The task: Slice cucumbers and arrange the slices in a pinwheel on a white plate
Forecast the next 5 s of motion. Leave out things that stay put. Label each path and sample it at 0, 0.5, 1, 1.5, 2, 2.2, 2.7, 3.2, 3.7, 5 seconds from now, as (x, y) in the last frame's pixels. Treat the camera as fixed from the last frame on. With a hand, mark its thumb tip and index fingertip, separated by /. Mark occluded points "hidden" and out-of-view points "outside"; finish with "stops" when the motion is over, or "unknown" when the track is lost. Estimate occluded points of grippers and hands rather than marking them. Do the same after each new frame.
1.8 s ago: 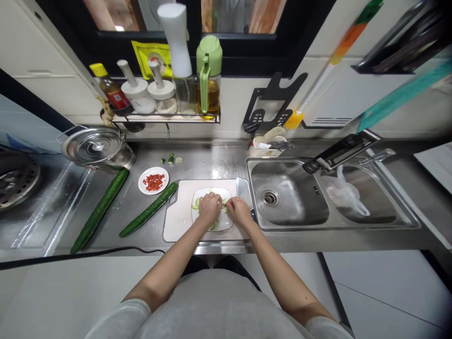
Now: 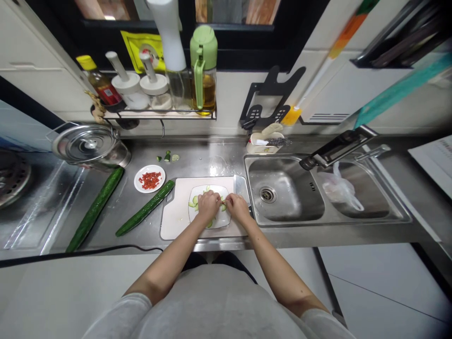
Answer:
left hand: (221, 200)/(219, 201) (213, 194)/(211, 195) (173, 201)/(172, 201) (161, 199)/(161, 199) (150, 180)/(151, 180) (151, 177)/(154, 176) (155, 178)/(157, 178) (153, 174)/(155, 176) (160, 174)/(162, 178) (206, 229)/(206, 232)
right hand: (228, 200)/(226, 201) (232, 199)/(230, 199) (242, 203)/(241, 203) (239, 202)/(239, 202) (236, 200)/(236, 199) (237, 199)/(238, 199) (239, 201)/(239, 200) (238, 202)/(238, 202) (233, 201)/(233, 201) (208, 232)/(207, 233)

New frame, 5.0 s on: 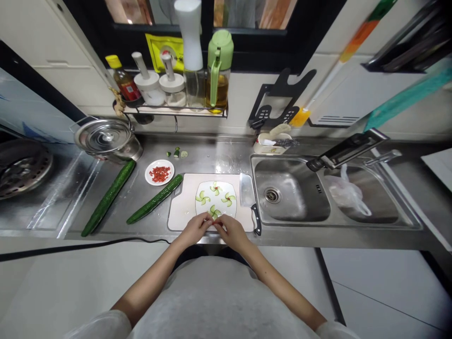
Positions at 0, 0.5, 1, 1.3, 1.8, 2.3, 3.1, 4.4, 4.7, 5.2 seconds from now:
small red chili piece: (213, 222) (225, 212) (216, 210) (213, 212) hidden hidden hidden (213, 212) stops
left hand: (213, 221)/(213, 224) (203, 214)/(203, 214) (206, 211)/(206, 210) (208, 211)/(208, 211) (211, 210)/(210, 212) (212, 210)/(210, 213) (213, 210)/(211, 212) (198, 203)/(199, 205) (182, 191)/(183, 192) (166, 173)/(167, 174)
right hand: (215, 224)/(214, 225) (228, 214)/(227, 215) (219, 211)/(218, 213) (217, 212)/(216, 214) (216, 212)/(216, 214) (216, 212)/(216, 214) (217, 211)/(218, 213) (241, 203)/(240, 203) stops

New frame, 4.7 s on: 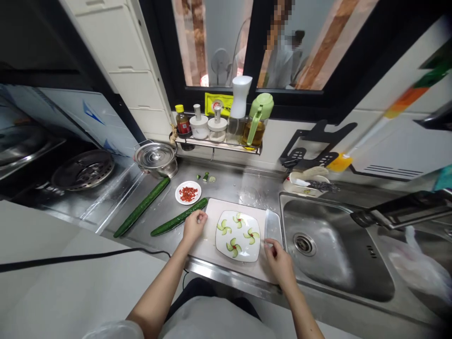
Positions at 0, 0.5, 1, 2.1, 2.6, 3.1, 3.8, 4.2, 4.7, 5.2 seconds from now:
small red chili piece: hidden hidden hidden (229, 246) (229, 246) (230, 230) (225, 227) hidden hidden hidden
left hand: (205, 216)/(205, 217) (193, 195)/(193, 195) (192, 194)/(193, 195) (227, 245)/(228, 248) (228, 244)/(229, 246) (215, 227)/(217, 225) (218, 224)/(218, 223) (219, 224)/(219, 224) stops
right hand: (266, 244)/(264, 242) (265, 243)/(264, 241) (268, 245)/(267, 242) (234, 248)/(232, 249) (233, 247)/(233, 249) (234, 231)/(233, 234) (227, 227)/(227, 229) stops

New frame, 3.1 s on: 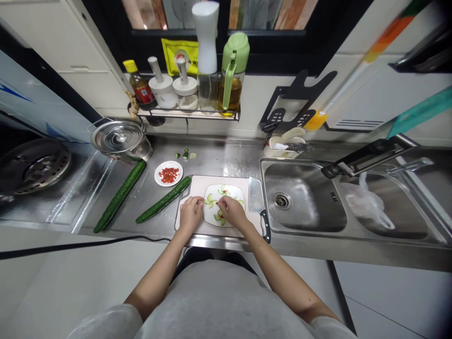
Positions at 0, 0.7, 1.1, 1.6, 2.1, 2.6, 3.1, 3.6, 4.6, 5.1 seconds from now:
left hand: (201, 203)/(203, 200) (204, 199)/(205, 197) (206, 199)/(206, 198) (208, 200)/(208, 198) (208, 200)/(208, 199) (206, 197)/(206, 197) (210, 200)/(208, 198) (209, 200)/(207, 198) (198, 207)/(198, 203) (205, 216)/(204, 208)
right hand: (220, 203)/(220, 206) (214, 200)/(214, 202) (213, 199)/(214, 202) (213, 199)/(214, 202) (214, 199)/(214, 201) (221, 195)/(220, 194) (215, 198)/(215, 199) (213, 198)/(214, 200) (249, 213)/(248, 211) (244, 215)/(243, 210)

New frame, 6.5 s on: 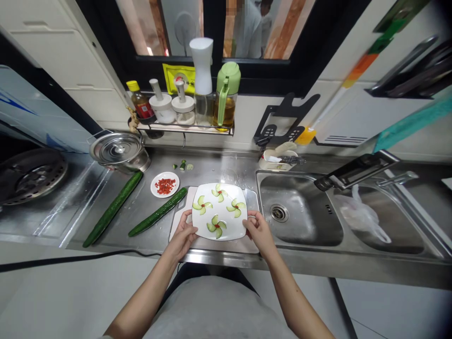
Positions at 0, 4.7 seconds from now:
left hand: (198, 228)/(193, 211) (212, 216)/(214, 217)

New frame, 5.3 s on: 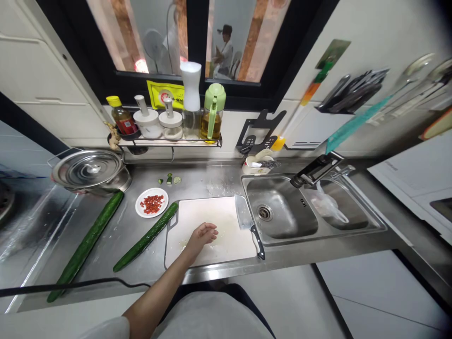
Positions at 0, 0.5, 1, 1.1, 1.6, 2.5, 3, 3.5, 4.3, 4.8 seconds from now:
empty white square plate: hidden hidden outside (366, 304) (236, 190) (216, 183) stops
left hand: (215, 229)/(215, 228) (211, 231)/(210, 229) (220, 240)/(218, 238) (219, 239)/(217, 238) (212, 234)/(211, 233) (201, 235)/(200, 234) (200, 233)/(199, 233) (201, 233)/(200, 233) (184, 226)/(182, 222) (164, 225)/(157, 218)

